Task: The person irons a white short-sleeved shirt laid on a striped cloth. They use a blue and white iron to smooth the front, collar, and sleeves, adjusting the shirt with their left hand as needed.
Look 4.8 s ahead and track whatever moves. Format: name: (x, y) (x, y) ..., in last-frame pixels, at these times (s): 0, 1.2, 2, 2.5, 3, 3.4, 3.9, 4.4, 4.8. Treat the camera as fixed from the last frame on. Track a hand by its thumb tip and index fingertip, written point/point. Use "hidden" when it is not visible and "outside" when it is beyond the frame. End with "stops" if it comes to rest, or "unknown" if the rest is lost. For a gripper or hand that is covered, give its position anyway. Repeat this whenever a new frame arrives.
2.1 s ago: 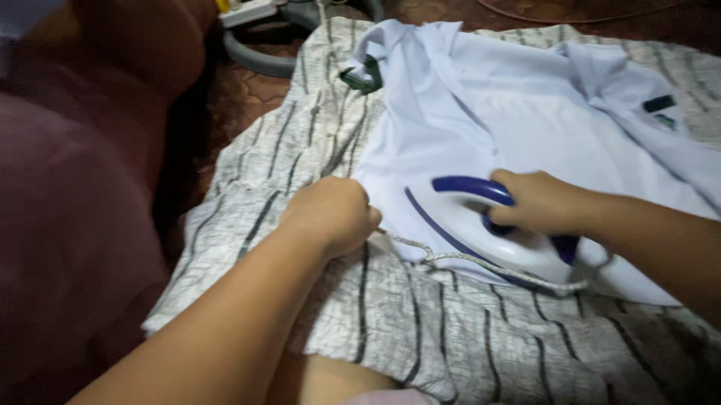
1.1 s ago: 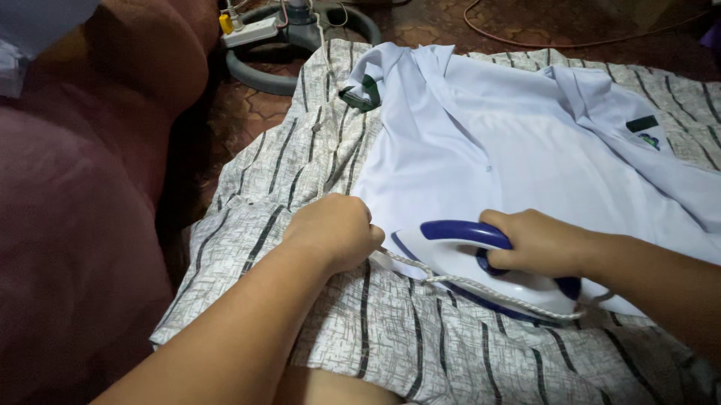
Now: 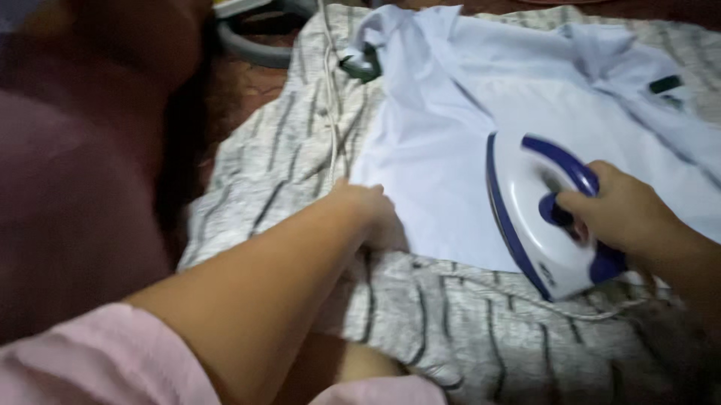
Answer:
blue and white iron: (552, 216) (476, 211) (466, 204) (415, 204) (404, 201) (406, 155) (388, 168) (430, 183) (452, 211)
white short-sleeved shirt: (524, 129) (526, 132) (521, 126) (507, 127) (494, 127) (488, 117) (493, 122) (497, 122) (502, 131)
left hand: (388, 242)/(376, 232) (386, 249)/(381, 237) (373, 265)/(376, 242) (381, 251)/(376, 245) (383, 249)/(383, 243) (390, 241)/(387, 233) (383, 232)/(378, 226) (384, 232)/(384, 229) (384, 241)/(380, 235)
right hand: (557, 202)/(570, 197) (469, 175)/(498, 173) (459, 173)/(474, 170) (405, 174)/(427, 165) (403, 172)/(424, 166) (387, 126)/(405, 128) (376, 142)/(402, 133) (418, 153)/(445, 140) (444, 176)/(471, 170)

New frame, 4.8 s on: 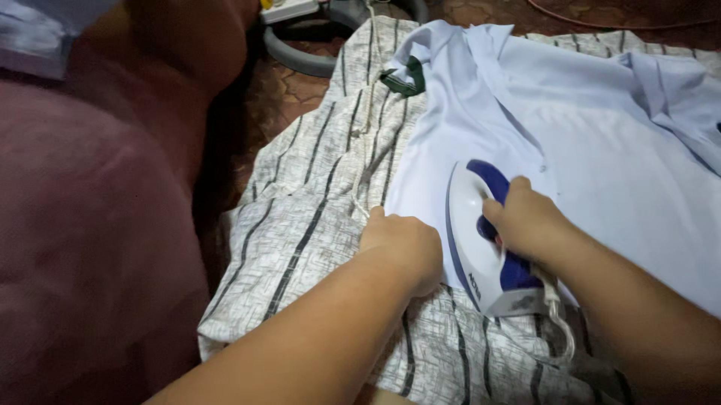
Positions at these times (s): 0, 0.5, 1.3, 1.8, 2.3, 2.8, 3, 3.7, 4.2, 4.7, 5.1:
blue and white iron: (491, 239) (481, 235) (486, 225) (498, 237) (504, 247) (508, 251) (509, 239) (493, 203) (496, 205) (496, 207) (502, 211)
white short-sleeved shirt: (558, 163) (588, 176) (588, 176) (588, 176) (588, 176) (588, 176) (588, 176) (551, 160) (541, 169) (558, 164) (581, 180)
left hand: (422, 268)/(418, 260) (494, 182)/(455, 198) (509, 177)/(482, 196) (535, 191)/(501, 206) (536, 205)/(507, 216) (546, 210)/(506, 219) (529, 197)/(507, 214) (519, 171)/(487, 183) (524, 183)/(488, 192) (528, 172)/(494, 183) (535, 161)/(509, 187)
right hand: (486, 202)/(514, 197) (501, 178)/(495, 194) (559, 195)/(558, 199) outside outside (595, 251)/(615, 269) (549, 189)/(560, 185) (547, 156)/(554, 168) (537, 119)/(550, 119) (546, 190)/(551, 204) (533, 227)/(549, 245)

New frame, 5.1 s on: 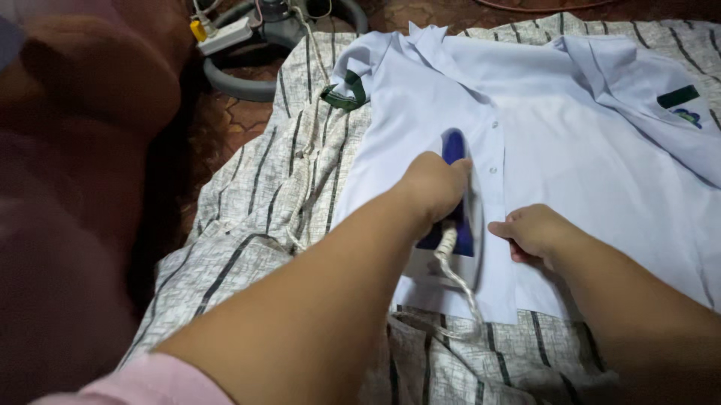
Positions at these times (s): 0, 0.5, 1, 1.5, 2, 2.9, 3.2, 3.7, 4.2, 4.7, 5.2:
blue and white iron: (447, 214) (432, 232) (436, 232) (457, 235) (462, 159) (444, 218) (409, 167) (418, 232) (411, 197) (431, 183) (459, 205)
white short-sleeved shirt: (530, 169) (535, 179) (530, 172) (524, 161) (496, 158) (482, 141) (468, 158) (482, 153) (492, 159) (493, 166) (480, 153)
left hand: (469, 159)/(452, 187) (455, 177)/(436, 201) (439, 185)/(441, 204) (342, 242)/(339, 244) (347, 249)/(341, 241) (342, 237)/(342, 233) (349, 234)/(346, 230) (339, 244)/(340, 239) (341, 241)/(341, 236) (346, 243)/(343, 237) (354, 244)/(348, 238)
right hand: (492, 222)/(509, 239) (502, 257)/(518, 265) (461, 191)/(465, 217) (447, 197)/(475, 200) (451, 119)/(461, 140) (434, 183)/(458, 200) (394, 127)/(408, 148) (409, 199)/(439, 203) (395, 162)/(418, 177) (408, 148)/(440, 148) (447, 168)/(478, 179)

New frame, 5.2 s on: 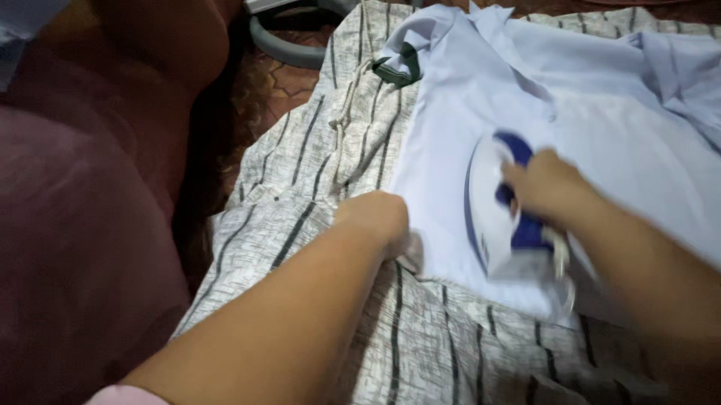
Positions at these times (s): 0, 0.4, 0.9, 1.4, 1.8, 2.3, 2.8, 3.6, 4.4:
blue and white iron: (509, 207) (508, 161) (516, 173) (517, 242) (470, 180) (558, 284) (498, 269) (477, 250) (531, 208)
white short-sleeved shirt: (569, 158) (554, 168) (564, 169) (577, 161) (584, 169) (609, 179) (632, 199) (620, 194) (596, 174)
left hand: (399, 237)/(391, 229) (418, 213)/(402, 218) (412, 207)/(396, 213) (400, 215)/(392, 218) (394, 252)/(390, 243) (447, 286)/(421, 277) (444, 280)/(420, 270) (435, 273)/(421, 261) (397, 248)/(387, 229)
right hand: (503, 167)/(534, 182) (505, 119)/(525, 137) (512, 133)/(527, 160) (512, 207)/(535, 226) (453, 142)/(477, 158) (547, 273)/(557, 257) (475, 252)/(486, 225) (467, 225)/(482, 204) (528, 167)/(544, 193)

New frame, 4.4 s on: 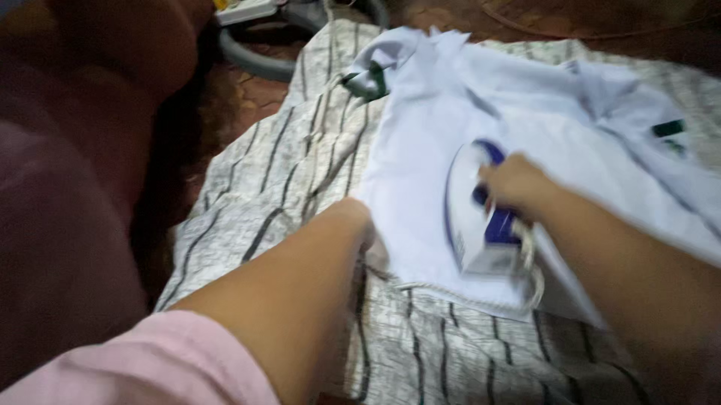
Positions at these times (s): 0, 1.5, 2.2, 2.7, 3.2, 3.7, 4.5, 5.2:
blue and white iron: (484, 208) (509, 236) (492, 246) (492, 254) (474, 245) (462, 229) (463, 236) (459, 232)
white short-sleeved shirt: (535, 174) (593, 188) (548, 181) (551, 186) (548, 193) (516, 186) (514, 179) (533, 185)
left hand: (365, 246)/(356, 229) (544, 177)/(504, 204) (514, 181)/(481, 207) (509, 187)/(482, 211) (489, 177)/(468, 200) (481, 178)/(458, 208) (486, 180)/(464, 213) (474, 170)/(442, 194)
right hand: (481, 171)/(496, 194) (608, 242)/(599, 261) outside (597, 313)/(588, 302) (609, 283)/(602, 283) (612, 166)/(610, 160) (576, 172)/(577, 179) (537, 256)/(543, 259)

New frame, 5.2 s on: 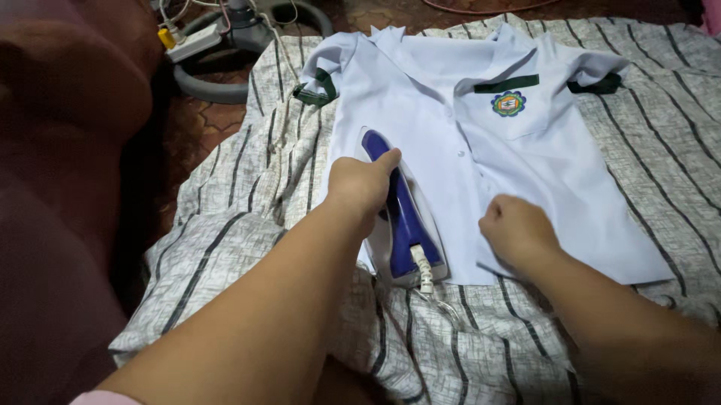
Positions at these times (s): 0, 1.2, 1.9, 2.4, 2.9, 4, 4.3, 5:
blue and white iron: (400, 211) (455, 204) (537, 213) (548, 224) (529, 229) (562, 176) (590, 239) (518, 245)
white short-sleeved shirt: (467, 158) (463, 170) (452, 167) (439, 160) (441, 157) (447, 164) (447, 157) (445, 158)
left hand: (399, 153)/(381, 180) (468, 139)/(448, 173) (491, 127)/(482, 144) (419, 212)/(450, 194) (453, 197)/(458, 202) (451, 279)/(432, 283) (456, 281)/(440, 283) (427, 266)/(401, 272)
right hand: (483, 222)/(491, 224) (628, 265)/(655, 264) (548, 179)/(544, 183) (556, 195)/(553, 199) (533, 193)/(537, 202) (559, 137)/(568, 155) (598, 206)/(604, 231) (525, 212)/(537, 226)

